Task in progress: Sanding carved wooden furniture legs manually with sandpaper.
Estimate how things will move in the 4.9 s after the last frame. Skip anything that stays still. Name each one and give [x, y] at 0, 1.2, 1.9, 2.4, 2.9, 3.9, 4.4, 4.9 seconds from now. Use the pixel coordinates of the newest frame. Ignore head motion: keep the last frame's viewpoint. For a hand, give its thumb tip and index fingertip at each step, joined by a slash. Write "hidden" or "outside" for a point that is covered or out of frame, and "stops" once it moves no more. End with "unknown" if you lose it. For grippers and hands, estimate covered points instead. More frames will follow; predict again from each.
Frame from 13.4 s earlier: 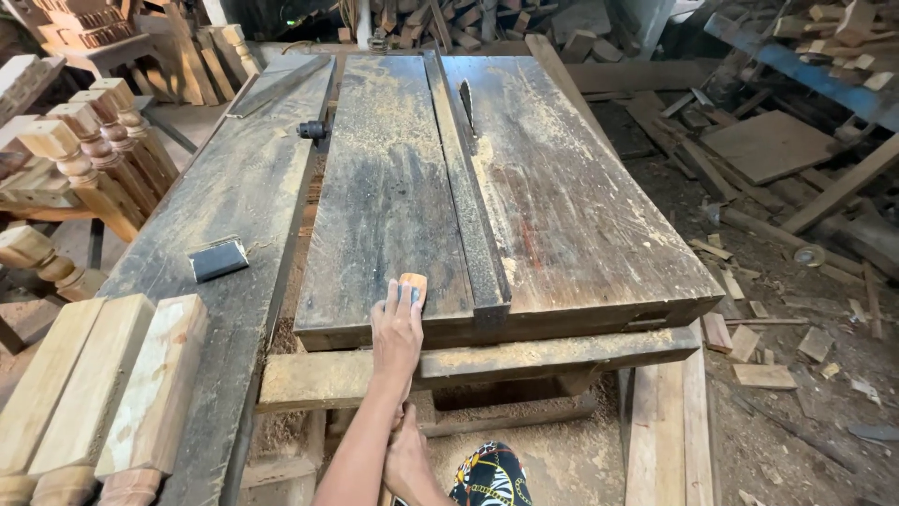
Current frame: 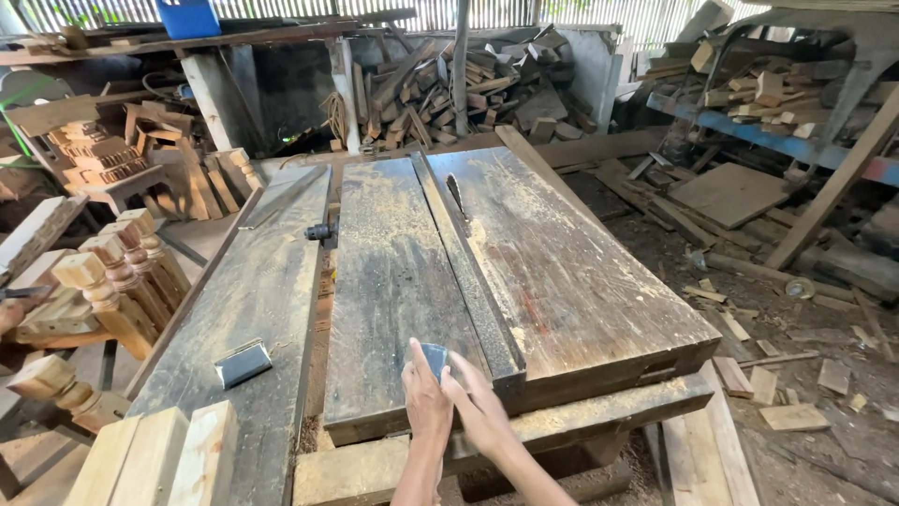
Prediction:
carved wooden furniture leg: hidden [429, 469] [439, 493] [437, 488] [430, 501] [431, 475] [439, 499] [437, 488]
small dark sandpaper piece: [434, 360] [417, 342] [433, 371] [430, 374] [430, 372] [426, 361] [426, 381] [427, 375]
left hand: [448, 368]/[412, 337] outside/[412, 494] outside/[409, 503] outside/[403, 494] outside/[413, 474] [453, 501]/[443, 497] stops
right hand: [448, 382]/[452, 355] [409, 373]/[410, 337] [416, 386]/[429, 347] [415, 396]/[424, 358] [415, 396]/[425, 361] [413, 383]/[416, 348] [415, 407]/[420, 370] [418, 393]/[422, 356]

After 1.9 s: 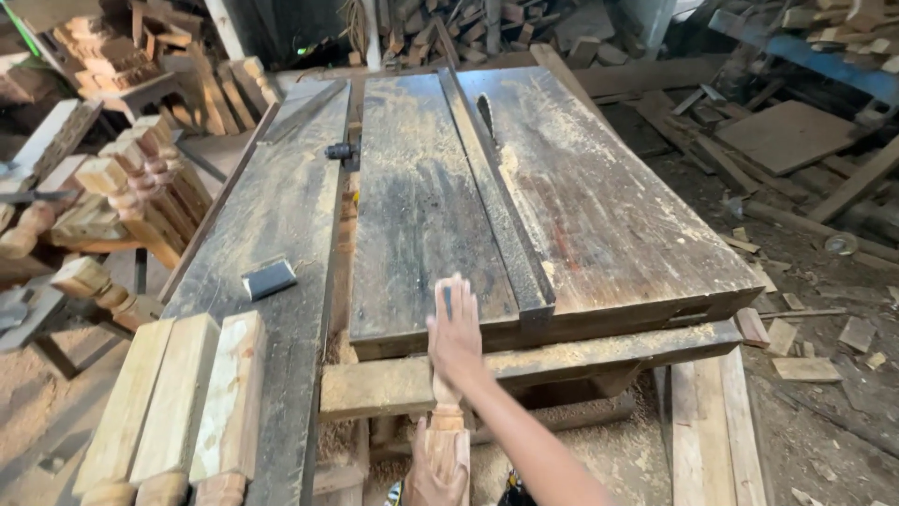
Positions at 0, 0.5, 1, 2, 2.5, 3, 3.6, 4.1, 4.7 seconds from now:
carved wooden furniture leg: [447, 410] [445, 406] [439, 417] [440, 394] [447, 415] [446, 406] [442, 401] [443, 391] [445, 392]
small dark sandpaper piece: [448, 298] [445, 301] [445, 300] [441, 288] [441, 308] [442, 302] [437, 300] [438, 270] [439, 282]
left hand: [454, 464]/[418, 417] [456, 453]/[413, 408] [457, 446]/[424, 392] [460, 418]/[451, 414] [465, 411]/[456, 417] [464, 414]/[457, 415] [455, 418]/[453, 414] stops
right hand: [431, 311]/[446, 275] [429, 321]/[440, 285] [428, 321]/[440, 288] [428, 309]/[432, 275] [428, 332]/[435, 296] [432, 318]/[438, 283] [426, 318]/[427, 285] [427, 287]/[431, 258] [427, 304]/[430, 271]

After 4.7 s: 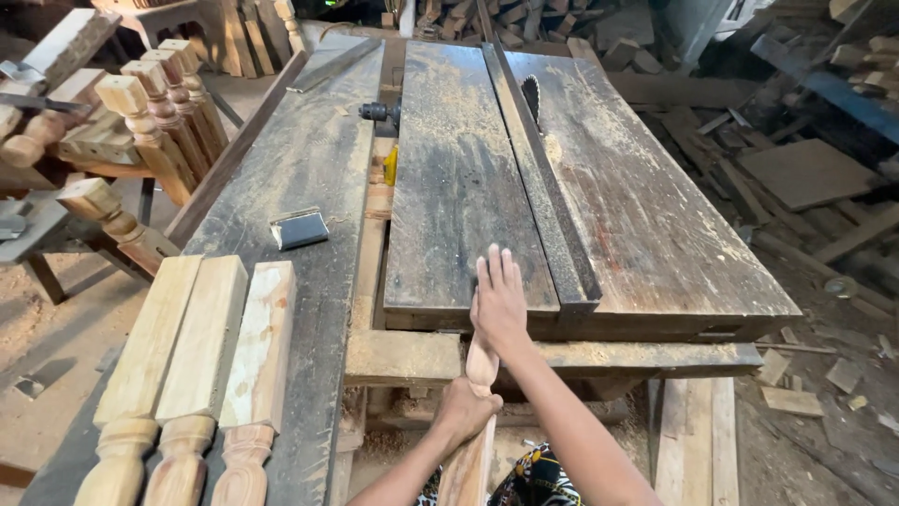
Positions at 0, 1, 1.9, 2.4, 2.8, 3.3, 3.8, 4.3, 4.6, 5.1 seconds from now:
small dark sandpaper piece: [490, 270] hidden [492, 295] [496, 268] [497, 272] [486, 296] [487, 296] [496, 277] [493, 294] [488, 295]
right hand: [475, 290]/[482, 257] [477, 294]/[488, 261] [472, 319]/[479, 286] [480, 284]/[487, 258] [485, 279]/[488, 255] [477, 307]/[482, 279] [477, 309]/[484, 281] [488, 284]/[492, 259] [485, 299]/[491, 273] [482, 304]/[488, 278]

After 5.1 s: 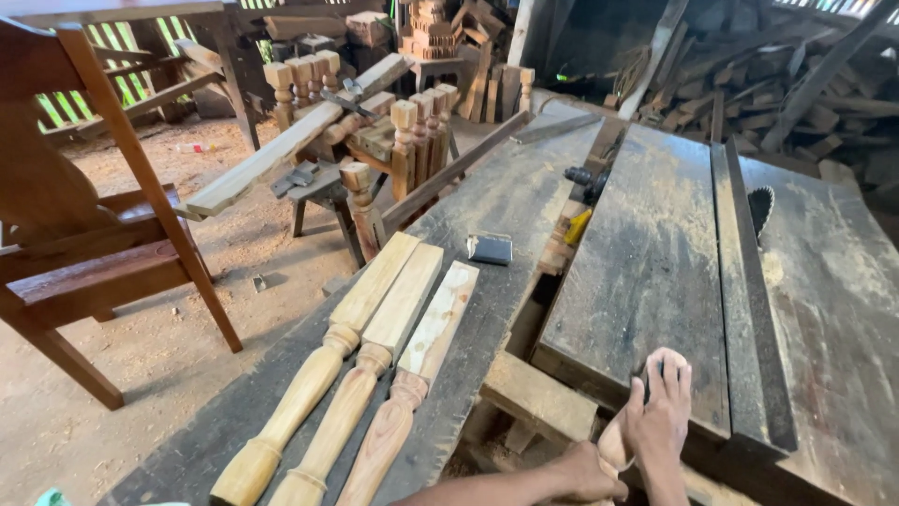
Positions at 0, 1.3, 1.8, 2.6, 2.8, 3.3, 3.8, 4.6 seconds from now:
small dark sandpaper piece: [648, 375] [662, 355] [661, 360] [663, 362] [645, 392] [649, 391] [666, 365] [643, 391]
right hand: [638, 381]/[654, 359] [650, 356]/[661, 337] [640, 369]/[654, 345] [649, 359]/[673, 335] [632, 385]/[661, 362] [637, 383]/[660, 357] [652, 363]/[674, 339] [631, 388]/[655, 364]

